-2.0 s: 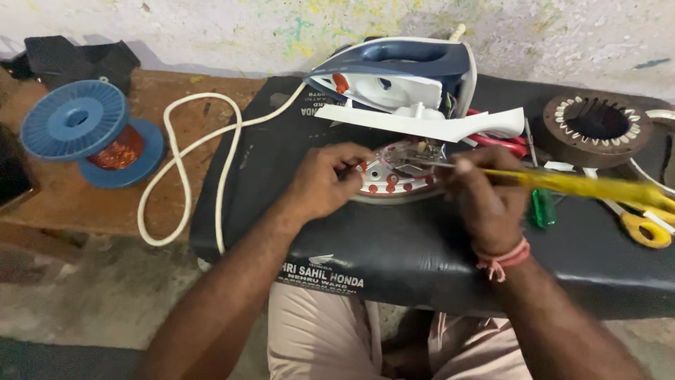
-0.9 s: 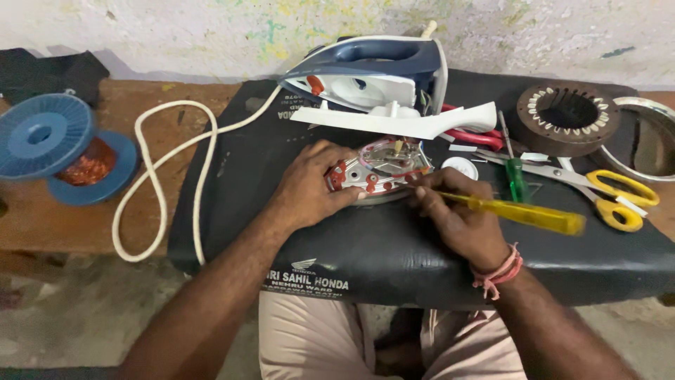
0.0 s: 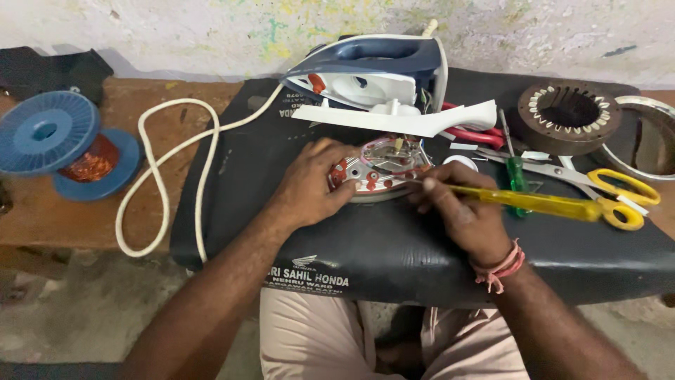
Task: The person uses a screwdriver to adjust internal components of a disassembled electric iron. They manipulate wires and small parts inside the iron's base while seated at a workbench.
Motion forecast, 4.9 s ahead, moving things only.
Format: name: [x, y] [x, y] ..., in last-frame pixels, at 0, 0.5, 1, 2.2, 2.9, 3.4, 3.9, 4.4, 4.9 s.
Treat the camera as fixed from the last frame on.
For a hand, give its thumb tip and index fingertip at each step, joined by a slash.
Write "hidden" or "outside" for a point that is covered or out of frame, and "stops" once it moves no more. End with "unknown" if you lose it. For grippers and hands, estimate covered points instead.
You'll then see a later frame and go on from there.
yellow-handled screwdriver: [504, 197] [500, 188] [503, 189] [403, 244] [392, 252] [427, 263] [418, 255] [420, 258] [430, 252]
left hand: [352, 185]/[357, 151] [352, 183]/[355, 152] [352, 185]/[356, 155] [353, 187]/[351, 146] [353, 188]/[354, 148] [355, 188]/[360, 157] [356, 189]/[361, 169] stops
right hand: [429, 181]/[421, 178] [418, 181]/[414, 183] [422, 180]/[416, 181] [374, 205]/[368, 188] [385, 223]/[379, 207] [393, 219]/[391, 205] [394, 215]/[394, 205] [395, 226]/[394, 210] [397, 203]/[400, 200]

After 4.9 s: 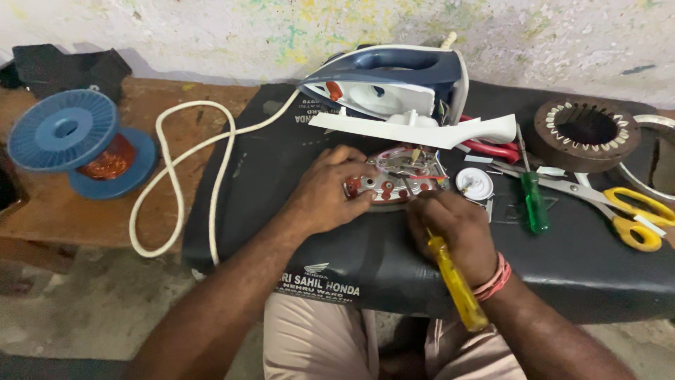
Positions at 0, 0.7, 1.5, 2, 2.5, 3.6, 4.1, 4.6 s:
yellow-handled screwdriver: [445, 264] [482, 221] [482, 213] [482, 214] [483, 213] [544, 154] [516, 171] [516, 171]
left hand: [369, 198]/[376, 175] [368, 187]/[377, 169] [395, 183]/[396, 168] [392, 180]/[400, 160] [393, 173]/[400, 155] [398, 179]/[389, 162] [398, 181]/[388, 162] [384, 169]/[384, 158]
right hand: [412, 213]/[416, 211] [421, 194]/[429, 191] [423, 191]/[433, 189] [426, 191]/[435, 186] [429, 191]/[435, 187] [540, 190]/[543, 171] [441, 208]/[443, 187] [410, 189]/[411, 177]

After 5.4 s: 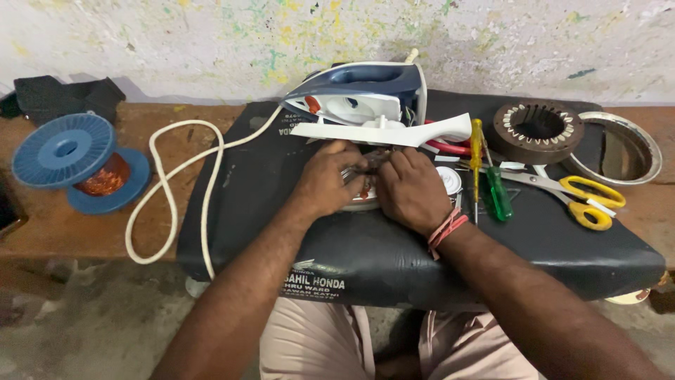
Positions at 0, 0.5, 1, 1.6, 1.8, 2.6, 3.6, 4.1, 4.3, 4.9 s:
yellow-handled screwdriver: [476, 165] [476, 165] [476, 165] [476, 165] [476, 165] [476, 165] [476, 165] [475, 162] [476, 157] [455, 227]
left hand: [362, 180]/[363, 166] [365, 176]/[360, 169] [365, 180]/[364, 170] [365, 174]/[364, 169] [370, 181]/[363, 170] [356, 175]/[362, 165] [371, 179]/[367, 167] [350, 168]/[358, 163] [352, 176]/[359, 167] [358, 174]/[356, 163]
right hand: [379, 180]/[385, 174] [381, 182]/[386, 173] [379, 181]/[382, 173] [388, 177]/[393, 172] [390, 178]/[397, 173] [393, 174]/[397, 172] [391, 176]/[394, 169] [468, 186]/[481, 181] [467, 179]/[483, 168] [408, 209]/[412, 202]

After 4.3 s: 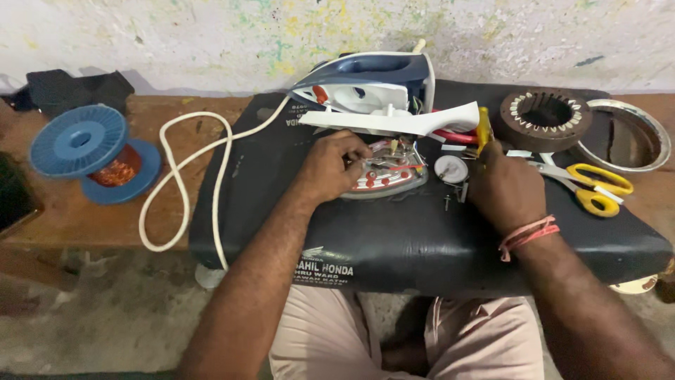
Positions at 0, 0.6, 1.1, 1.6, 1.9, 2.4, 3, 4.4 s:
yellow-handled screwdriver: [483, 146] [464, 213] [448, 195] [447, 195] [447, 195] [439, 193] [441, 192] [443, 196]
right hand: [474, 168]/[490, 156] [416, 196]/[420, 189] [409, 190]/[409, 183] stops

